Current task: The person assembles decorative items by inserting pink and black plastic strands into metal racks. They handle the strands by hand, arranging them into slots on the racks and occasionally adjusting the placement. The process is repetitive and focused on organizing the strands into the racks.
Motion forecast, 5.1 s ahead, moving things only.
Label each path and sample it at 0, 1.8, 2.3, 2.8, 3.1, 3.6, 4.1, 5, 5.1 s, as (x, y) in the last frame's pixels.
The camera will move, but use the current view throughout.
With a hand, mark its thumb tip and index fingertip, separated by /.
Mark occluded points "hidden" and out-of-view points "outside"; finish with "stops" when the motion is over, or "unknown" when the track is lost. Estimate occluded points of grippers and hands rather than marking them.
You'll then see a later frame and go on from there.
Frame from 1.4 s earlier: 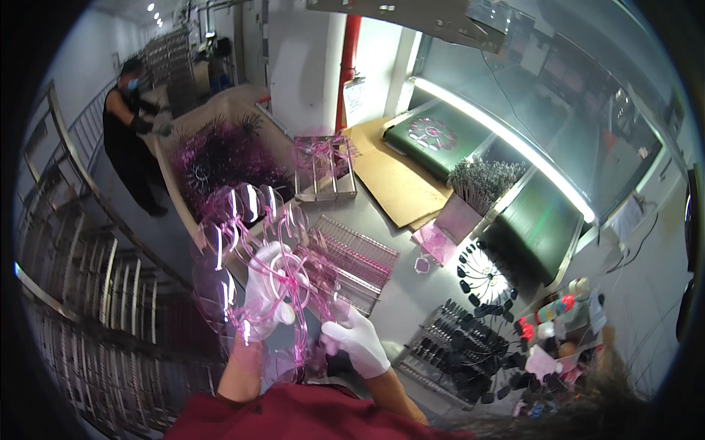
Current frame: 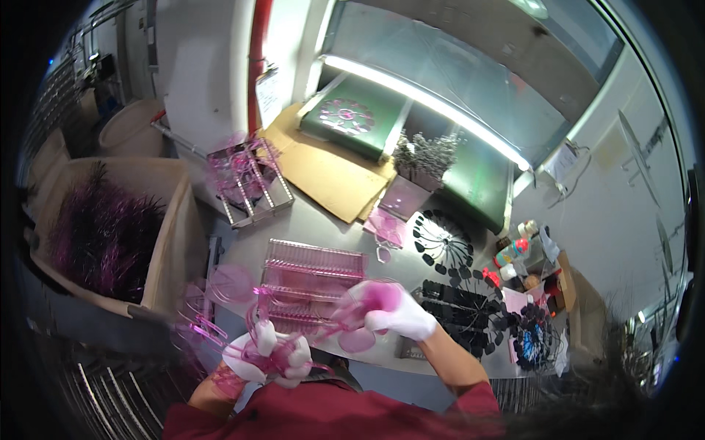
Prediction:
pink plastic sprue with radial arms: (267, 356) (196, 348) hidden hidden hidden hidden hidden hidden hidden
stack of pink lenses: (369, 302) (294, 333) (306, 339) (368, 335) (346, 332) (339, 333) (220, 319) (243, 326) (218, 319)
left hand: (265, 349)/(282, 357) (211, 363)/(178, 339) (296, 341)/(277, 281) (368, 360)/(371, 328) (366, 352)/(355, 322) (352, 357)/(355, 328) (231, 315)/(233, 307) (243, 317)/(242, 316) (235, 316)/(228, 312)
right hand: (356, 332)/(347, 318) (288, 352)/(261, 334) (312, 350)/(309, 329) (371, 340)/(368, 324) (359, 374)/(351, 337) (343, 370)/(334, 341) (318, 336)/(317, 317) (340, 346)/(340, 318) (345, 345)/(344, 315)

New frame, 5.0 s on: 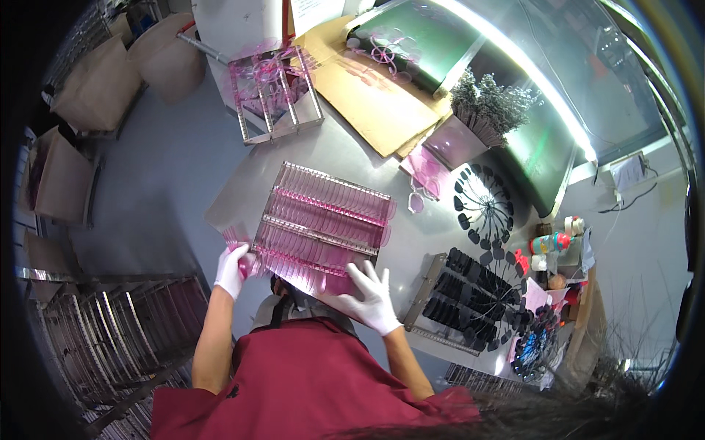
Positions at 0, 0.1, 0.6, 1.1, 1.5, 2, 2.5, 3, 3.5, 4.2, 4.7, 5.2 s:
stack of pink lenses: (242, 255) (216, 245) (311, 270) (338, 280) (368, 281) (360, 275) (335, 279) (336, 278) (346, 278) hidden hidden hidden
left hand: (243, 246)/(244, 243) (234, 245)/(227, 239) (329, 281)/(323, 261) (353, 305)/(353, 266) (381, 321)/(373, 268) (332, 298)/(348, 263) (305, 295)/(322, 266) (306, 293)/(323, 264) (309, 297)/(331, 266) (278, 272)/(299, 241) (470, 99)/(459, 90) (477, 46)/(473, 51)
right hand: (340, 299)/(348, 268) (346, 299)/(354, 266) (336, 296)/(334, 282) (336, 329)/(339, 294) (350, 330)/(357, 299) (351, 288)/(355, 268) (319, 294)/(328, 272) (323, 295)/(331, 278) (358, 303)/(369, 273) (329, 291)/(333, 261) (364, 274)/(373, 258) (347, 288)/(368, 271)

